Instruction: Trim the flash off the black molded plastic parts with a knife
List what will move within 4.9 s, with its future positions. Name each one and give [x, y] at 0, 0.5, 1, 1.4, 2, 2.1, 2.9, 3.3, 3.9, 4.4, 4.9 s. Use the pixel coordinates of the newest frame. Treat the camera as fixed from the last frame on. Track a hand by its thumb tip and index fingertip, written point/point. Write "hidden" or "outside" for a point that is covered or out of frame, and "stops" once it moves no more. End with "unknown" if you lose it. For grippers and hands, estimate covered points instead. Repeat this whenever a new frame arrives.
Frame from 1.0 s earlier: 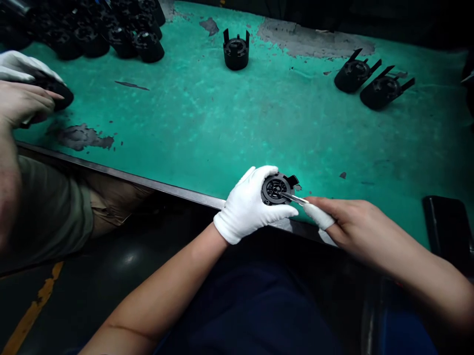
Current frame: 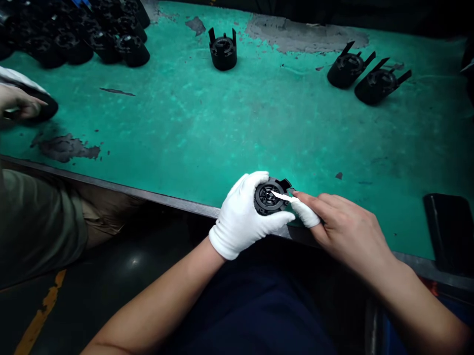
black molded plastic part: [271, 196] [270, 194] [274, 195] [275, 197] [265, 188] [265, 188] [271, 197] stops
slim metal utility knife: [291, 199] [291, 198] [296, 213] [309, 199] [290, 201] [290, 195] [293, 213] [289, 210] [288, 208] [288, 214] [288, 218]
left hand: [293, 218]/[271, 178] [294, 217]/[272, 179] [300, 219]/[270, 186] [299, 220]/[273, 185] [275, 217]/[282, 172] [276, 216]/[280, 172] [297, 219]/[275, 175] [298, 221]/[276, 177] [296, 221]/[275, 175] [296, 224]/[277, 176] [295, 225]/[279, 175]
right hand: [303, 211]/[295, 195] [306, 210]/[295, 194] [312, 223]/[299, 208] [323, 216]/[311, 205] [312, 204]/[291, 195] [312, 201]/[292, 193] [317, 233]/[291, 213] [311, 227]/[290, 209] [318, 226]/[287, 210] [316, 226]/[285, 213] [311, 233]/[288, 227]

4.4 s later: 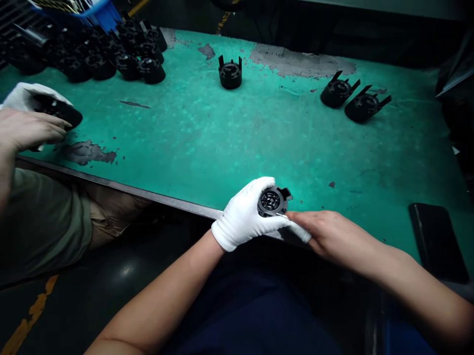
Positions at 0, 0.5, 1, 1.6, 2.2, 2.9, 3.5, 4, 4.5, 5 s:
black molded plastic part: [272, 202] [273, 202] [260, 199] [263, 196] [266, 195] [262, 197] [263, 194] [261, 196] [263, 193] [259, 197]
slim metal utility knife: [286, 217] [286, 220] [302, 205] [284, 198] [279, 190] [285, 207] [281, 203] [287, 215] [257, 243] [323, 229]
left hand: [293, 224]/[276, 181] [292, 226]/[279, 180] [273, 228]/[248, 165] [275, 207]/[261, 170] [279, 205]/[261, 172] [270, 212]/[271, 172] [265, 210]/[278, 175] [279, 219]/[260, 172] [280, 214]/[256, 174] [271, 211]/[258, 177]
right hand: [311, 228]/[283, 216] [307, 234]/[286, 229] [322, 215]/[301, 205] [298, 201]/[284, 193] [295, 201]/[284, 189] [300, 215]/[286, 211] [305, 211]/[285, 207] [296, 227]/[282, 227] [264, 253]/[252, 263] [333, 230]/[312, 246]

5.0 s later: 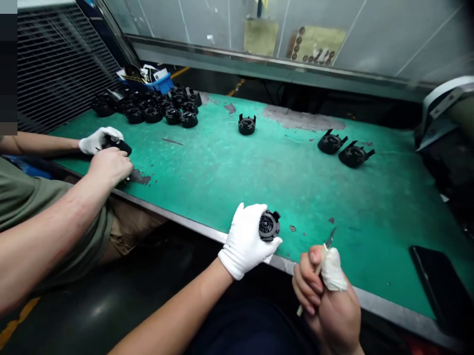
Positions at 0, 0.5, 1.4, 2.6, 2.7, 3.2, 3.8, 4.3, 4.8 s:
black molded plastic part: [268, 226] [249, 209] [252, 210] [260, 255] [259, 254] [257, 253] [262, 268] [279, 274] [265, 254]
slim metal utility knife: [322, 258] [290, 233] [273, 222] [266, 265] [266, 263] [265, 258] [279, 284] [288, 278] [273, 264]
left hand: [278, 241]/[267, 208] [249, 217]/[234, 186] [260, 223]/[252, 192] [252, 249]/[256, 245] [250, 248]/[256, 244] [249, 251]/[255, 246] [256, 264]/[257, 255] [287, 299]/[268, 243] [267, 259]/[264, 235]
right hand: [331, 260]/[314, 274] [298, 245]/[287, 234] [283, 230]/[275, 220] [273, 269]/[265, 287] [274, 268]/[266, 284] [270, 264]/[259, 274] [263, 291]/[267, 264] [278, 279]/[263, 268] [278, 270]/[262, 263]

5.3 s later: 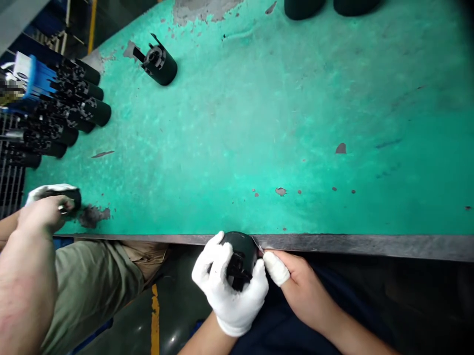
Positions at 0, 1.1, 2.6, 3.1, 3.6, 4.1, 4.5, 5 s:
black molded plastic part: [239, 259] [243, 262] [129, 84] stops
black molded plastic part: [357, 6] [357, 6] [357, 6] [258, 126] [257, 168] [255, 204] [251, 202] [233, 185]
slim metal utility knife: [261, 250] [262, 251] hidden hidden [300, 200] [277, 222] [328, 160] [244, 191]
left hand: [252, 258]/[230, 248] [259, 260]/[245, 262] [132, 79]/[137, 88] [236, 186]/[212, 150] unknown
right hand: [267, 259]/[251, 256] [266, 255]/[263, 272] unknown

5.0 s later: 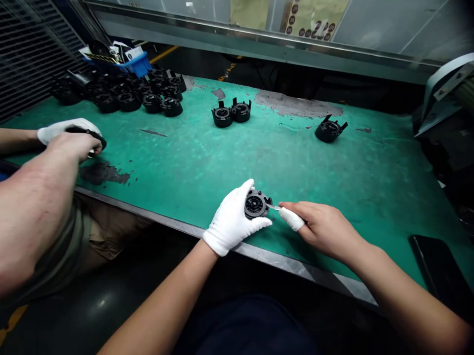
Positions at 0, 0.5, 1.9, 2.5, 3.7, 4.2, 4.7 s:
black molded plastic part: [256, 205] [256, 211] [254, 218] [254, 222] [256, 224] [256, 231] [260, 227]
slim metal utility knife: [277, 208] [335, 181] [317, 175] [275, 225] [272, 226] [277, 235] [272, 225]
left hand: [273, 225]/[253, 182] [267, 227]/[256, 185] [264, 227]/[249, 193] [278, 240]/[254, 197] [276, 238]/[254, 200] [272, 267]/[267, 194] [281, 246]/[258, 202]
right hand: [294, 218]/[282, 209] [339, 188]/[332, 185] [324, 181]/[316, 176] [291, 235]/[277, 224] [295, 244]/[280, 226] [291, 244]/[279, 238] [291, 235]/[277, 224]

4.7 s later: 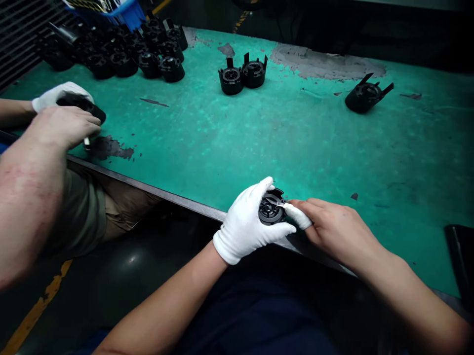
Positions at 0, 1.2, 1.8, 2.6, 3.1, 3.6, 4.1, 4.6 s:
slim metal utility knife: [283, 205] [289, 216] [290, 212] [308, 203] [292, 201] [294, 211] [298, 218] [288, 221]
left hand: [294, 227]/[271, 179] [297, 229]/[272, 182] [297, 231]/[276, 183] [295, 232]/[280, 207] [295, 229]/[270, 179] [295, 230]/[270, 180] [297, 229]/[271, 182] [293, 227]/[261, 183]
right hand: [304, 217]/[289, 204] [305, 234]/[295, 233] [319, 232]/[310, 232] [324, 216]/[309, 205] [318, 209]/[294, 198] [326, 222]/[298, 209] [316, 235]/[296, 221] [309, 230]/[294, 220]

